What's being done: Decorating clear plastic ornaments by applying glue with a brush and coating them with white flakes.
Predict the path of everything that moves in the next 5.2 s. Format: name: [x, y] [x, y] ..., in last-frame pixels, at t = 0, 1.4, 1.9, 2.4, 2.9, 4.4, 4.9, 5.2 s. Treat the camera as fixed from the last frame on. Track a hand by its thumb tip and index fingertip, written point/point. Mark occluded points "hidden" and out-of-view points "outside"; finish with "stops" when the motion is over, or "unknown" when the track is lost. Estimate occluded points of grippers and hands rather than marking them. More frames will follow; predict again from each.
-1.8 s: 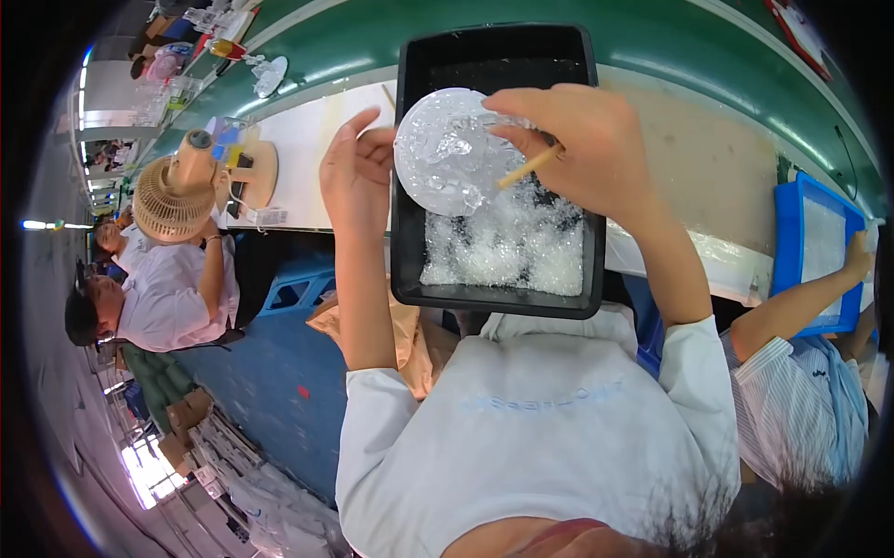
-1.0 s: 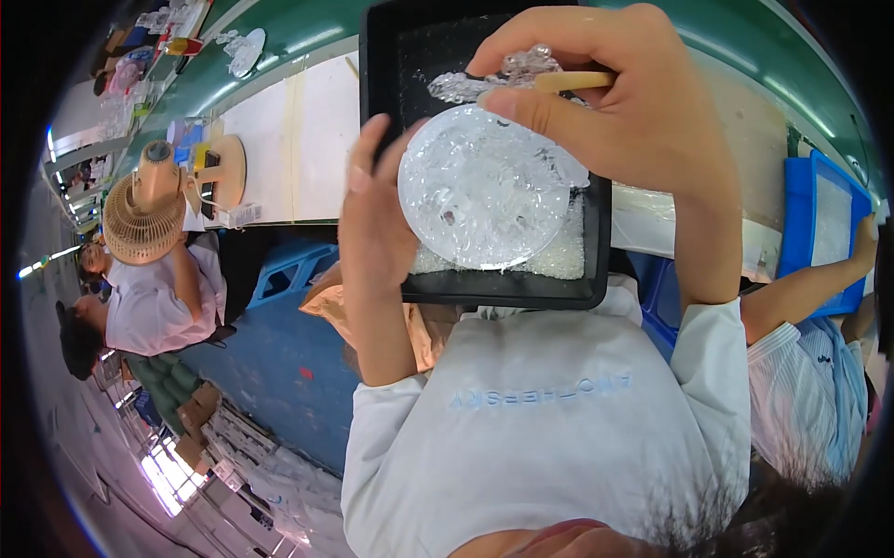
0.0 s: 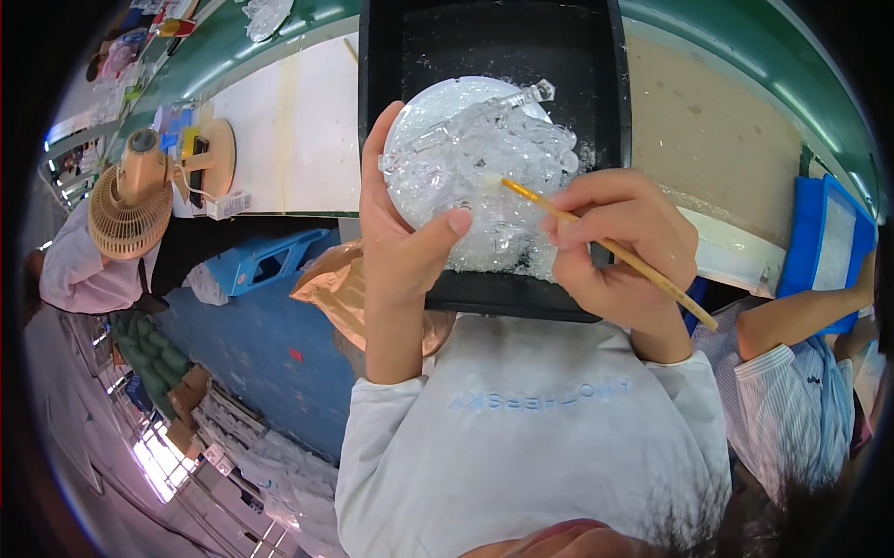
clear plastic cross ornament with round base: [472, 159] [462, 153] [467, 152] [470, 161] [461, 158] [755, 221] stops
clear plastic cross ornament with round base: [268, 14] [268, 14] [268, 14] [268, 14] [268, 14] [268, 14] outside hidden
wooden-handled glue brush: [601, 244] [599, 252] [605, 262] [622, 256] [623, 260] hidden hidden hidden
black plastic tray: [494, 153] [494, 153] [494, 153] [494, 153] [494, 153] [494, 153] [494, 153] [482, 129]
left hand: [468, 210]/[405, 113] [458, 204]/[384, 113] [452, 202]/[381, 115] [440, 200]/[378, 124] [419, 188]/[370, 118] [551, 108]/[560, 54] [448, 75]/[428, 7] [368, 54]/[349, 47]
right hand: [564, 232]/[572, 229] [569, 228]/[579, 231] [574, 243]/[576, 241] [593, 238]/[589, 237] [589, 240]/[589, 240] unknown

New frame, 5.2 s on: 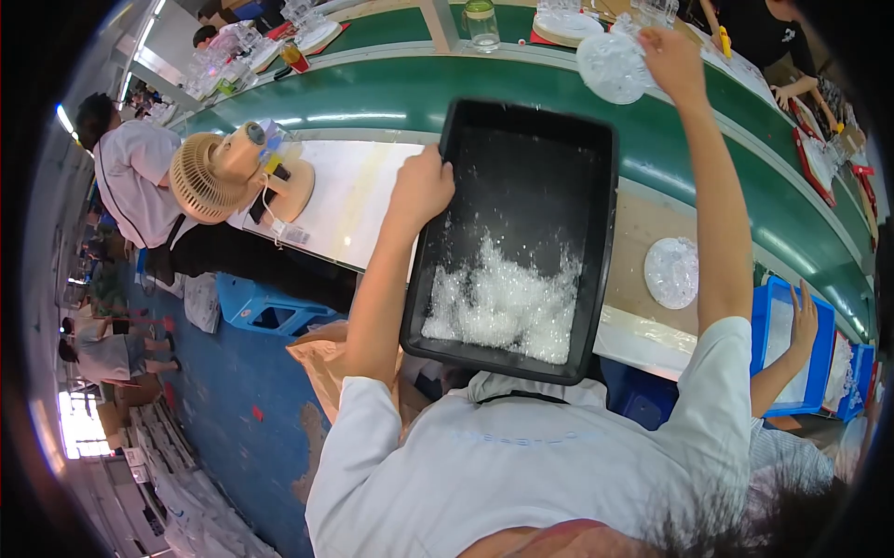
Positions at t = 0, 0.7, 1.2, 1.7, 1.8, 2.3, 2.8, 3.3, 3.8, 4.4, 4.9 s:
clear plastic cross ornament with round base: [616, 66] [676, 74] [600, 102] [541, 160] [538, 155] [543, 163] [534, 209] [538, 220] [538, 220] [541, 228] [556, 238]
wooden-handled glue brush: hidden [735, 35] [709, 35] [592, 134] [588, 133] [591, 174] [548, 183] [579, 357] [528, 412] [529, 172] [552, 186]
black plastic tray: [514, 240] [465, 166] [475, 185] [488, 205] [488, 200] [504, 211] [525, 230] [524, 221] stops
left hand: [446, 169]/[434, 158] [372, 130]/[341, 111] [386, 129]/[358, 112] [411, 87]/[395, 66] [409, 87]/[394, 66] [449, 66]/[440, 53] [502, 133]/[496, 127] [498, 261]/[485, 244] [512, 288]/[496, 260] [534, 327]/[550, 292] [536, 270]/[543, 234]
right hand: [640, 37]/[642, 33] [727, 38]/[728, 31] [700, 51]/[703, 37] [600, 126]/[591, 106] [597, 123]/[585, 106] [589, 152]/[585, 141] [554, 185]/[551, 175] [620, 407]/[632, 416] [630, 456]/[635, 473] [533, 186]/[536, 171] [550, 197]/[556, 190]

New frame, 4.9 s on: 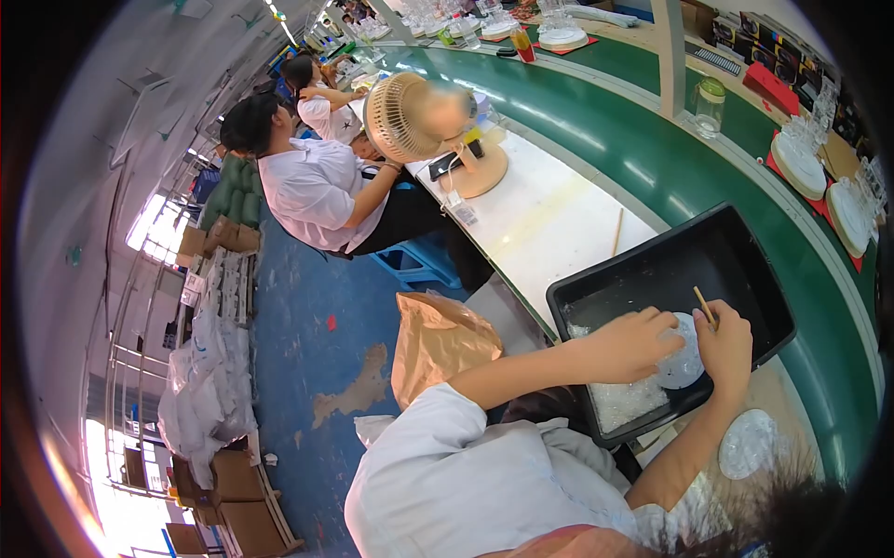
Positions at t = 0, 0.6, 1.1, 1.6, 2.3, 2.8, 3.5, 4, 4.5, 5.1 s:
clear plastic cross ornament with round base: [682, 352] [675, 353] [672, 352] [660, 344] [682, 338] [674, 341] [676, 338] [682, 342] [676, 335] [677, 321]
wooden-handled glue brush: [705, 307] [703, 310] [701, 315] [688, 312] [699, 329] [690, 324] [690, 315] [708, 319] [707, 302] [720, 296]
left hand: [651, 372]/[675, 346] [621, 424]/[639, 384] [656, 369]/[679, 340] [604, 401]/[629, 359] [634, 388]/[652, 346] [637, 350]/[661, 311] [607, 424]/[650, 405] [615, 399]/[642, 357] [641, 380]/[654, 367] [639, 335]/[649, 304]
right hand: [699, 316]/[706, 312] [704, 330]/[710, 327] [693, 331]/[704, 330] [689, 340]/[700, 325] [683, 355]/[702, 341] [678, 350]/[691, 342] [683, 334]/[695, 328] [694, 335]/[709, 307] [694, 314]/[693, 321] [698, 313]/[705, 311]

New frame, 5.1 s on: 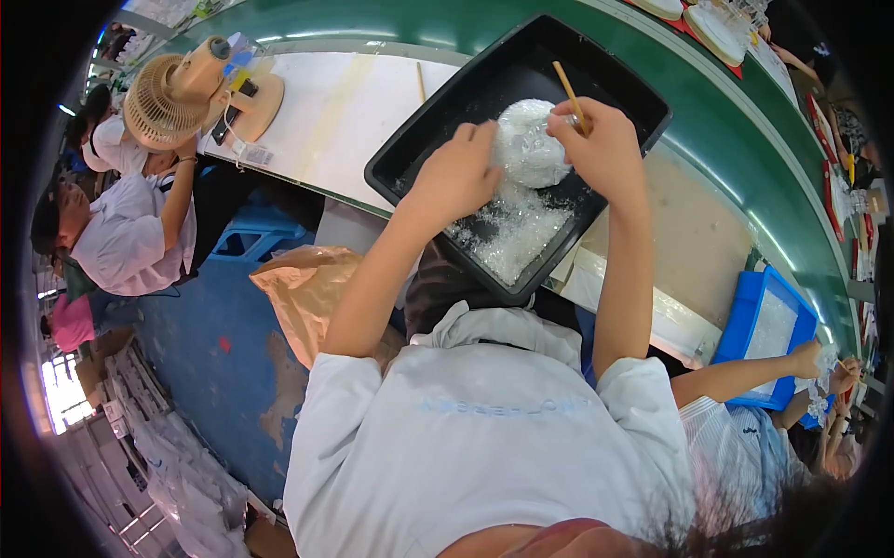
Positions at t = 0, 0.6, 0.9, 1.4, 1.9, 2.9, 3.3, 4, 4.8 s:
clear plastic cross ornament with round base: [532, 144] [509, 125] [525, 136] [542, 125] [545, 125] [529, 118] [508, 126] [492, 140] [486, 144]
wooden-handled glue brush: [571, 98] [585, 183] [602, 184] [603, 187] [609, 188] [592, 176] [561, 196] [621, 194] [598, 195]
left hand: [496, 175]/[491, 139] [471, 124]/[486, 88] [470, 115]/[491, 76] [490, 129]/[514, 108] [449, 106]/[479, 70] [402, 76]/[428, 83] [423, 104]/[482, 96] [399, 118]/[480, 99] [389, 121]/[471, 100]
right hand: [553, 123]/[560, 119] [562, 170]/[550, 150] [570, 181]/[554, 170] [562, 189]/[549, 180] [568, 191]/[553, 188] [561, 192]/[543, 177] [551, 182]/[534, 151] [608, 184]/[615, 170] [570, 185]/[575, 169]

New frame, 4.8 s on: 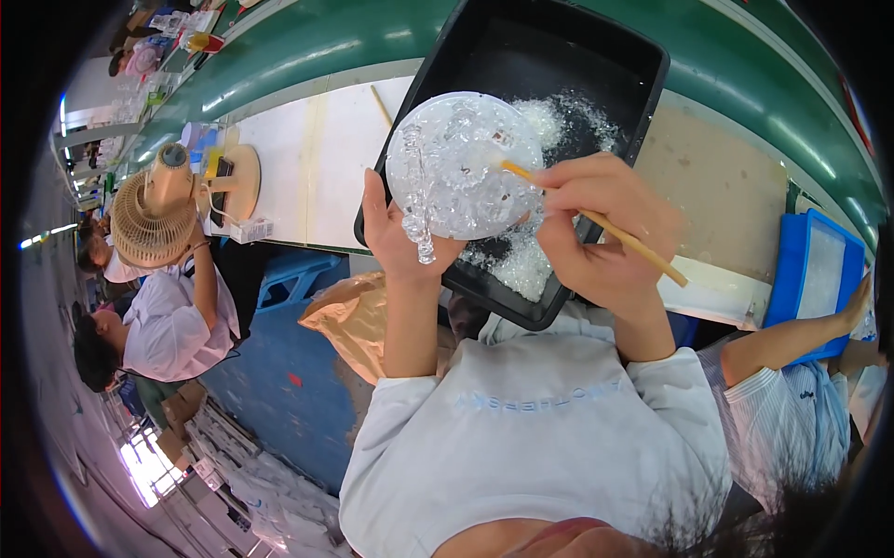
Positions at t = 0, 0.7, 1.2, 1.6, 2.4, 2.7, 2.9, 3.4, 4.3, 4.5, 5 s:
clear plastic cross ornament with round base: [462, 167] [464, 178] [492, 178] [530, 166] [571, 133] [568, 128] [553, 92] [522, 83] [552, 177] [552, 186] [550, 192]
wooden-handled glue brush: [594, 219] [672, 198] [553, 129] [589, 100] [610, 80] [608, 74] [618, 118] [646, 220] [640, 117] [655, 122] [676, 145]
left hand: [354, 180]/[428, 126] [360, 185]/[429, 138] [431, 78]/[496, 102] [471, 73]/[514, 106] [533, 204]/[535, 166] [495, 169]/[490, 149] [453, 137]/[449, 111] [349, 131]/[428, 75] [434, 162]/[443, 161] [432, 164]/[433, 148] [422, 229]/[435, 221]
right hand: [559, 210]/[557, 199] [651, 181]/[663, 172] [567, 146]/[494, 102] [554, 119]/[551, 93] [598, 87]/[609, 98] [596, 84]/[607, 98] [596, 102]/[598, 85] [584, 139]/[600, 109] [594, 110]/[602, 110] [599, 115]/[606, 120] [609, 121]/[611, 116]

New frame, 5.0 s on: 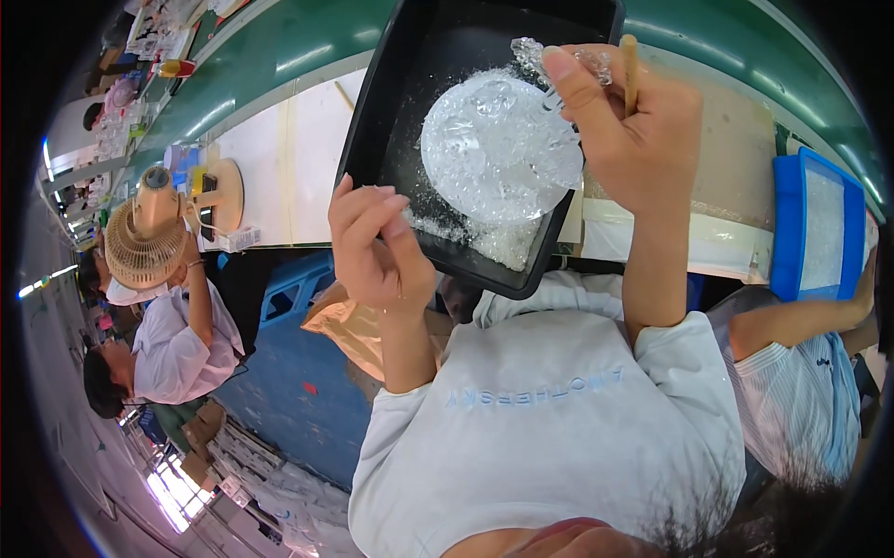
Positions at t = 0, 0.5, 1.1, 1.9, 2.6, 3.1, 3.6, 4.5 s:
clear plastic cross ornament with round base: [501, 146] [593, 135] [697, 146] [689, 162] [689, 162] [689, 162] [689, 162] hidden
wooden-handled glue brush: [630, 77] [734, 119] hidden hidden hidden hidden hidden [566, 171]
left hand: [383, 208]/[393, 197] [443, 182]/[429, 145] [511, 131]/[508, 80] [513, 104]/[505, 101] [493, 101]/[498, 91] [484, 93]/[497, 87] [497, 101]/[504, 96] [497, 110]/[494, 113]
right hand: [549, 63]/[556, 61] [669, 89]/[664, 76] [735, 121]/[746, 106] [532, 105]/[534, 113] [544, 122]/[539, 138] [540, 124]/[538, 140] [534, 122]/[534, 142] [530, 136]/[532, 148]

